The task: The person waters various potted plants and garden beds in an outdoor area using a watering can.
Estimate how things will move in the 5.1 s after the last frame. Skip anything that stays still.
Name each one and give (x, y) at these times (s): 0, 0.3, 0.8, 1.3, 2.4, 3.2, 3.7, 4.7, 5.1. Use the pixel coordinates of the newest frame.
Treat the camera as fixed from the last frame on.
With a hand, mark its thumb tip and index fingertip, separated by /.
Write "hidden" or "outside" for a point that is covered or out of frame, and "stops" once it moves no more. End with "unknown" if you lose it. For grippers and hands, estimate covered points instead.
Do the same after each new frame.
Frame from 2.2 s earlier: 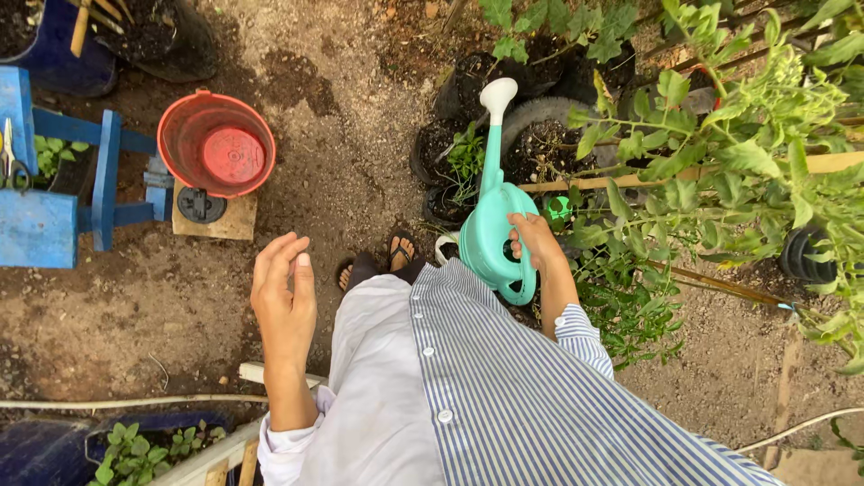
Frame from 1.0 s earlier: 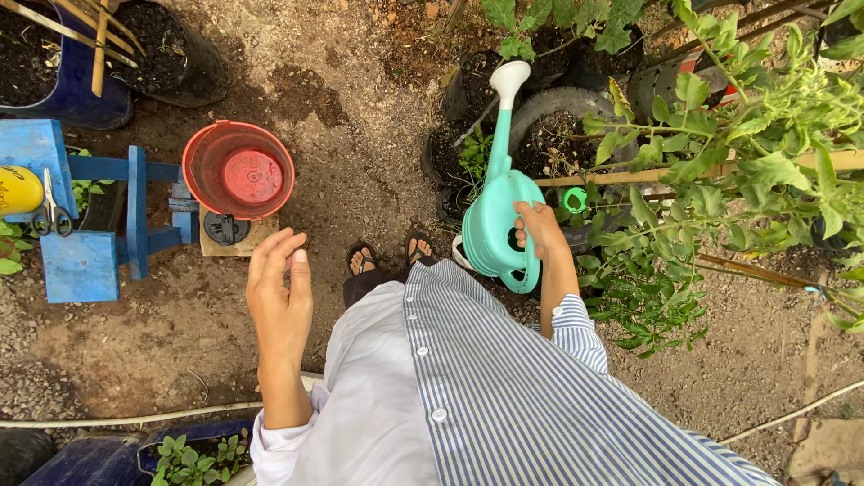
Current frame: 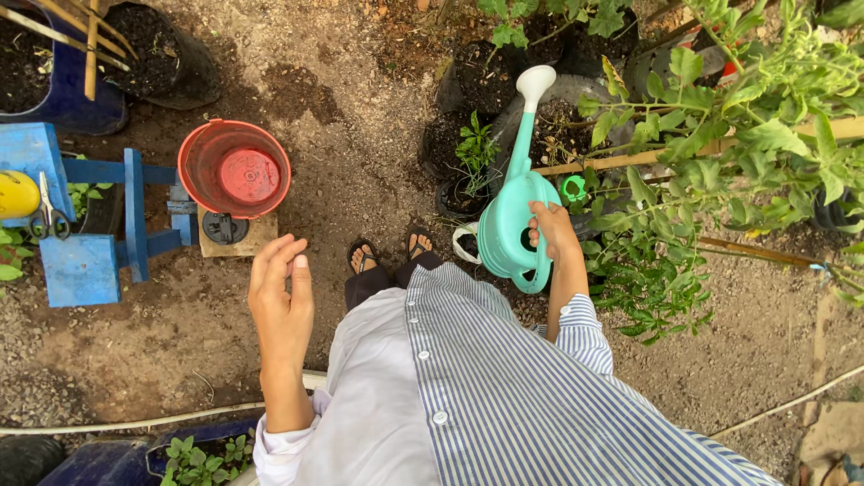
turquoise watering can: (516, 219) (507, 202) (505, 218) (532, 200) (508, 150) (509, 109) (515, 117) (512, 117) (521, 131)
left hand: (301, 259)/(302, 242) (298, 264)/(297, 247) (315, 247)/(316, 229) (334, 240)/(333, 223) (285, 70)/(292, 59) (260, 52)/(265, 41) (268, 45)/(273, 34) (269, 46)/(274, 36) (278, 53)/(282, 43)
right hand: (532, 206)/(529, 207) (522, 190)/(521, 191) (520, 210)/(519, 213) (552, 177)/(549, 179) (533, 133)/(530, 139) (539, 85)/(538, 91) (545, 92)/(543, 100) (542, 93)/(542, 101) (550, 106)/(559, 114)

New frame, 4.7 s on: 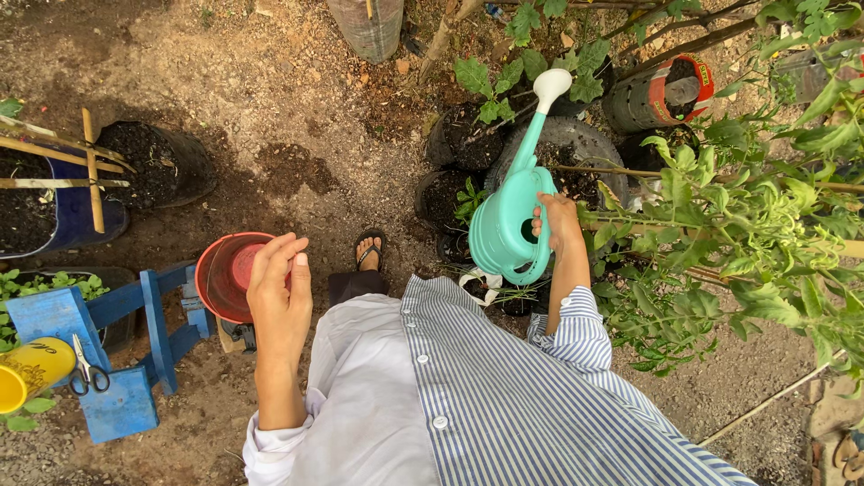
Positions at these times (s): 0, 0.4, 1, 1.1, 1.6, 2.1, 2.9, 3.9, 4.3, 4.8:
turquoise watering can: (513, 213) (522, 222) (518, 239) (516, 247) (516, 281) (501, 294) outside outside outside outside
left hand: (302, 257)/(303, 240) (310, 261)/(311, 244) (340, 289)/(340, 272) (350, 295)/(349, 279) (390, 350)/(389, 333) (368, 448)/(363, 432) outside/(269, 483) outside outside outside
right hand: (540, 194)/(540, 194) (548, 202)/(556, 202) (539, 223)/(546, 218) (534, 232)/(533, 232) (528, 269)/(527, 264) (507, 285)/(510, 286) outside outside outside outside

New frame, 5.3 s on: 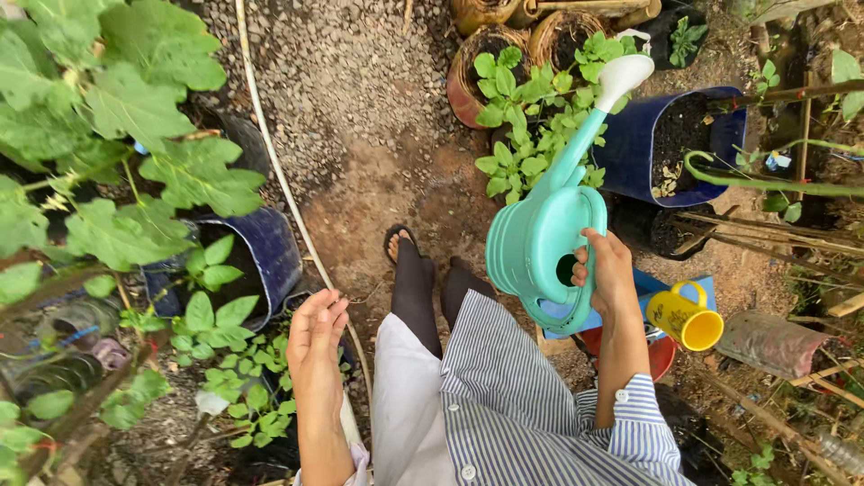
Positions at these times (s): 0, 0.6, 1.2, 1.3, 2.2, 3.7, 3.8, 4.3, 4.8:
turquoise watering can: (548, 236) (559, 142) outside outside outside outside outside outside outside
left hand: (323, 310)/(325, 293) (266, 142)/(274, 134) outside outside outside unknown
right hand: (590, 232)/(582, 232) (591, 133)/(586, 142) outside outside outside outside outside outside outside

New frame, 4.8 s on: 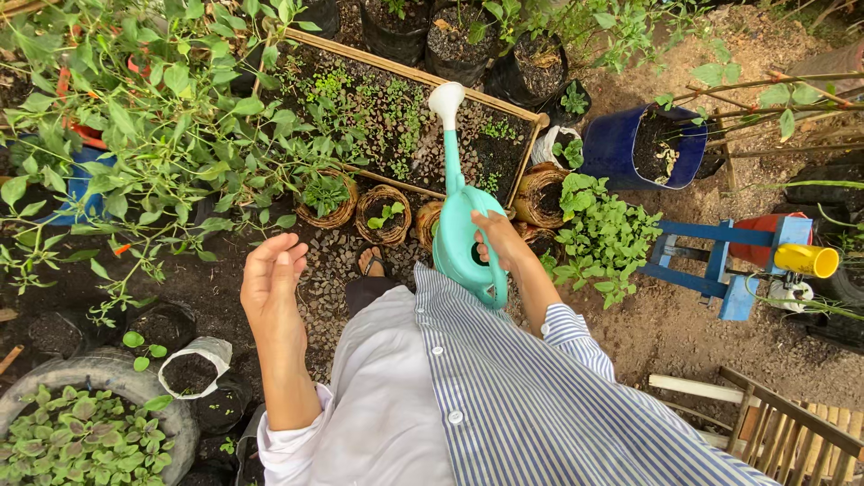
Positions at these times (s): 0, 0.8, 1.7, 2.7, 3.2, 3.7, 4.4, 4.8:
turquoise watering can: (467, 232) (465, 237) (512, 244) (477, 184) (505, 205) (495, 209) (382, 177) (404, 186)
left hand: (284, 253)/(288, 238) (231, 235)/(239, 221) (288, 206)/(292, 193) (315, 213)/(322, 203) (283, 170)/(292, 162) (258, 167)/(269, 159) (189, 201)/(198, 190) (190, 187)/(201, 177)
right hand: (472, 212)/(473, 224) (487, 217)/(484, 229) (534, 227)/(533, 236) (490, 159)/(491, 170) (532, 180)/(530, 191) (515, 184)/(515, 197) (381, 153)/(387, 166) (408, 164)/(412, 178)

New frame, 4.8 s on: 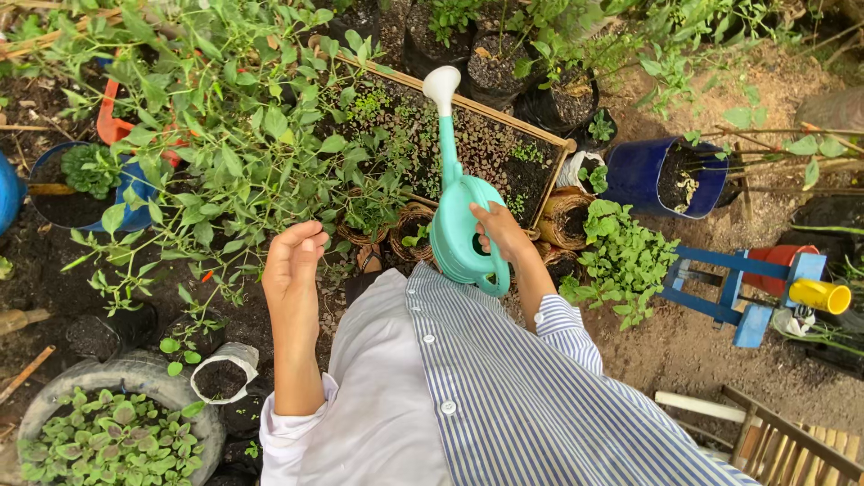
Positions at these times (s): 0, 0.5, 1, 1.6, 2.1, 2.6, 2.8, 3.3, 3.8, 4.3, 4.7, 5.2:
turquoise watering can: (466, 223) (533, 265) (540, 245) (457, 182) (463, 192) (541, 243) (551, 266) (500, 249) (436, 190) (452, 178) (504, 224) (487, 244)
left hand: (310, 240)/(316, 227) (363, 210)/(370, 201) (365, 215)/(372, 205) (306, 241)/(311, 230) (312, 226)/(317, 213) (375, 199)/(382, 191) (399, 200)/(406, 192) (380, 223)/(387, 214) (306, 258)/(311, 246) (280, 232)/(286, 219) (315, 208)/(323, 197) (321, 225)/(329, 215)
right hand: (471, 204)/(473, 216) (554, 246)/(553, 255) (561, 223)/(561, 234) (462, 161)/(464, 171) (474, 170)/(473, 181) (558, 225)/(556, 234) (567, 247)/(565, 256) (501, 234)/(502, 241) (429, 173)/(439, 189) (459, 151)/(462, 164) (514, 201)/(513, 209) (486, 227)/(489, 238)

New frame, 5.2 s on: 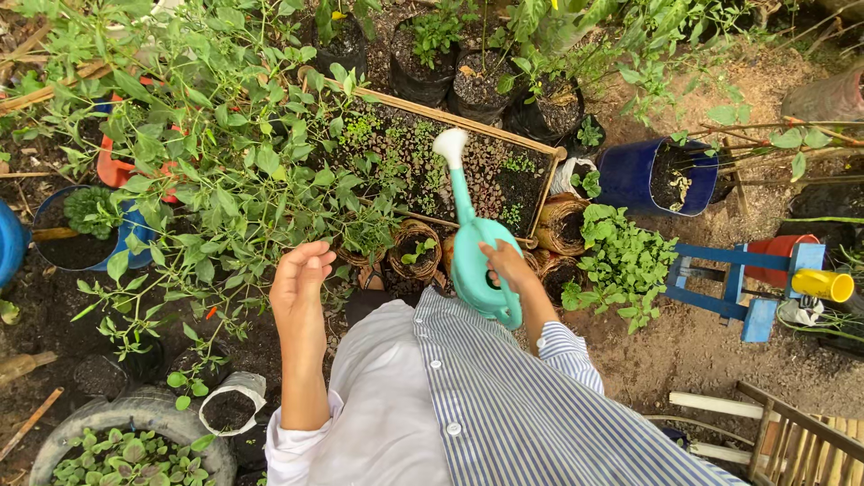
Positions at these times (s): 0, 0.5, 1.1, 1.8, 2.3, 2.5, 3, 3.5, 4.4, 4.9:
turquoise watering can: (482, 259) (426, 243) (510, 261) (503, 272) (513, 258) (532, 271) (573, 294) (567, 294) (500, 265) (542, 275)
left hand: (314, 257)/(322, 246) (316, 280)/(320, 266) (329, 249)/(336, 237) (452, 245)/(460, 251) (459, 243)/(469, 246) (481, 254)/(477, 259) (503, 269)/(482, 239) (419, 234)/(393, 197) (366, 262)/(345, 235) (389, 240)/(375, 212)
right hand: (480, 243)/(484, 253) (428, 229)/(432, 239) (529, 244)/(526, 254) (539, 267)/(530, 270) (563, 248)/(545, 246) (583, 264)/(566, 262) (605, 287)/(593, 282) (587, 282)/(578, 282) (510, 244)/(503, 246) (561, 256)/(554, 260)

